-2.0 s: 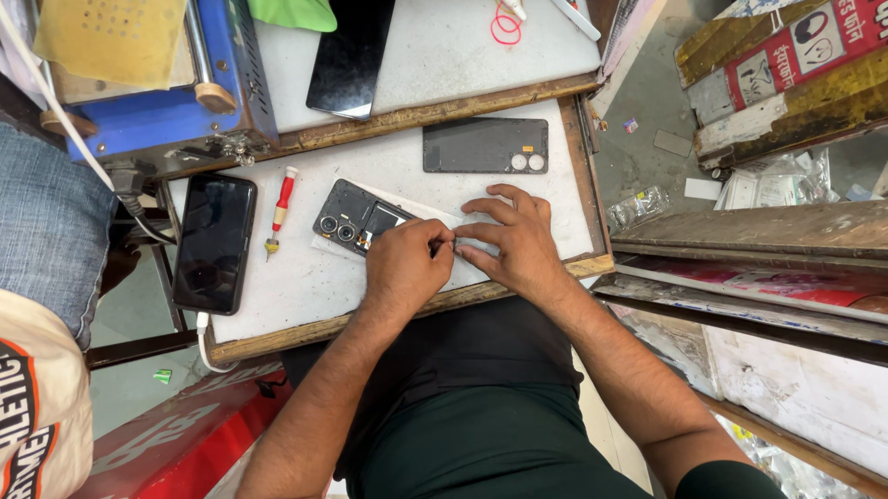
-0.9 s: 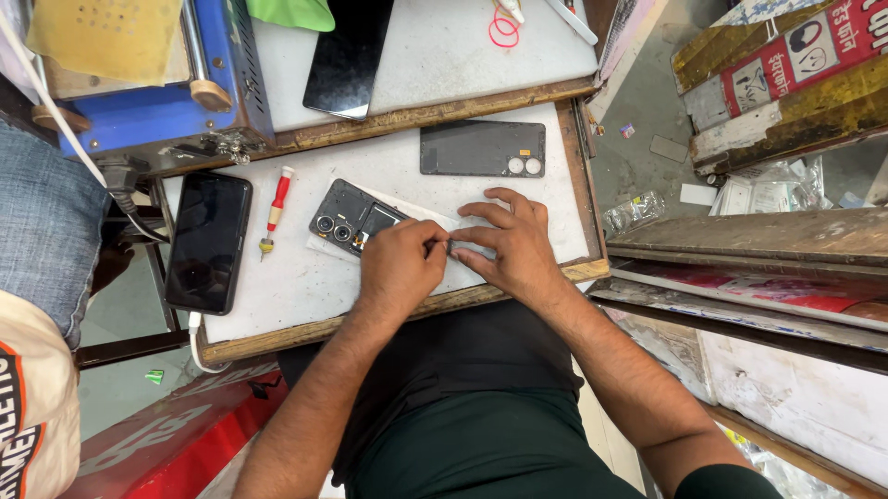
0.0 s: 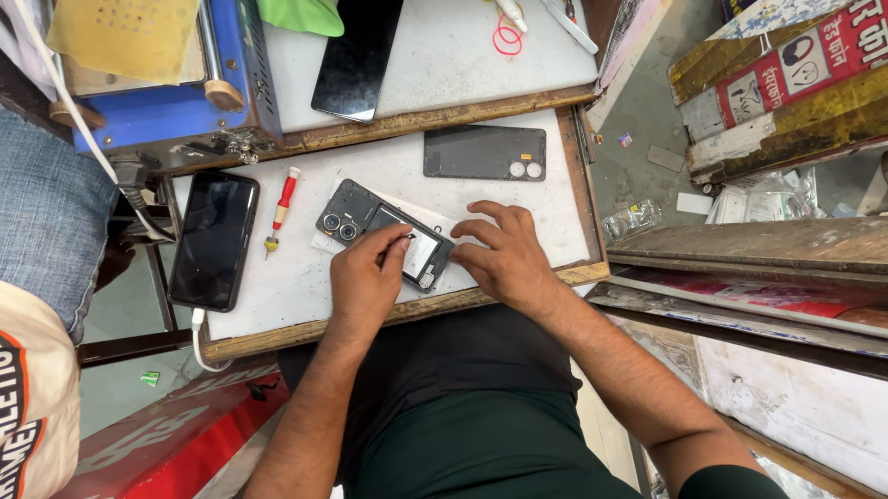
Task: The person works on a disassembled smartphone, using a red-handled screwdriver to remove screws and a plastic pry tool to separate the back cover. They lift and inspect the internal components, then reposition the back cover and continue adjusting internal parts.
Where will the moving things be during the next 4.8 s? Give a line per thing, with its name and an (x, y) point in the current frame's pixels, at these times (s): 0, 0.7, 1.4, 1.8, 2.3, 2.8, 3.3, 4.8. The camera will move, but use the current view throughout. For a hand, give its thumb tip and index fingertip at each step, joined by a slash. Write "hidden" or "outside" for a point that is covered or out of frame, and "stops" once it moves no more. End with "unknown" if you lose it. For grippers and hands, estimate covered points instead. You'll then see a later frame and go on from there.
disassembled smartphone with exposed battery: (387, 234) (386, 235) (398, 234) (397, 238) (396, 237) (400, 237) (406, 238) (411, 242)
left hand: (407, 239)/(406, 223) (417, 244)/(415, 234) (433, 274)/(432, 266) (431, 277)/(429, 269) (429, 276)/(427, 267) (435, 278)/(432, 270) (437, 275)/(434, 267) (443, 277)/(439, 267)
right hand: (461, 265)/(453, 256) (443, 237)/(441, 230) (441, 229)/(451, 226) (444, 234)/(446, 229) (422, 218)/(428, 215) (445, 227)/(450, 224) (405, 204)/(397, 193) (414, 207)/(366, 184)

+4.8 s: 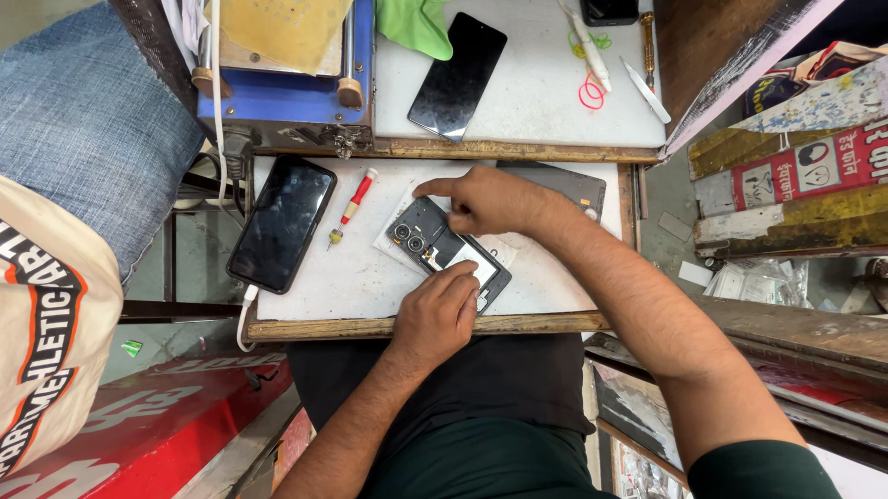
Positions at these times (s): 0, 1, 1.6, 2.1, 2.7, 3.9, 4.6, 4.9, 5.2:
left hand: (473, 294)/(472, 284) (473, 291)/(472, 282) (472, 292)/(470, 284) (472, 293)/(470, 285) (471, 292)/(470, 284) (470, 290)/(469, 282) (452, 321)/(451, 312) (459, 317)/(460, 309) (465, 323)/(468, 311)
right hand: (456, 222)/(415, 192) (451, 215)/(416, 191) (447, 217)/(416, 192) (440, 216)/(413, 194) (446, 217)/(412, 194) (458, 205)/(461, 197) (502, 234)/(490, 219) (523, 257)/(489, 224) (523, 238)/(489, 201)

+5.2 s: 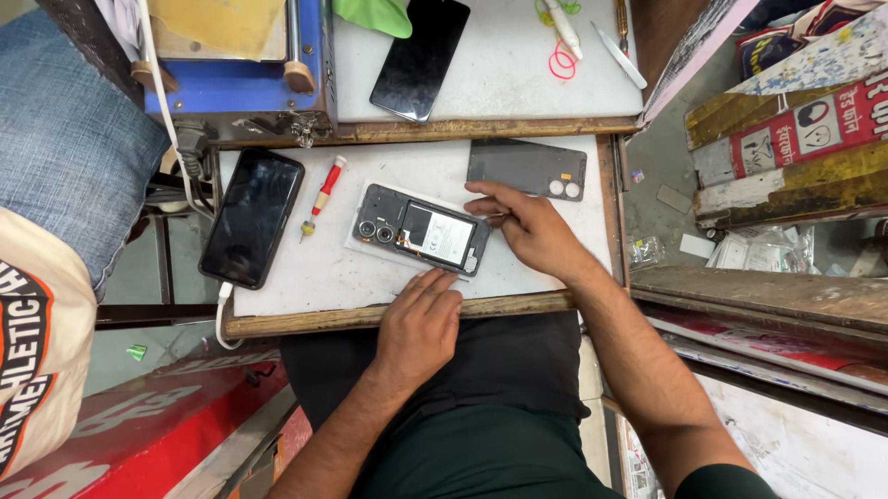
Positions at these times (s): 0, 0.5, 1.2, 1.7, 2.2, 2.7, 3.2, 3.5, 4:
left hand: (453, 310)/(455, 299) (462, 302)/(462, 296) (461, 290)/(459, 285) stops
right hand: (508, 221)/(470, 185) (413, 201)/(405, 182) (393, 190)/(378, 179) (390, 193)/(374, 191) (397, 200)/(370, 194) (383, 195)/(366, 192) (381, 195)/(369, 193) (375, 193)/(368, 194) (381, 197)/(363, 195)

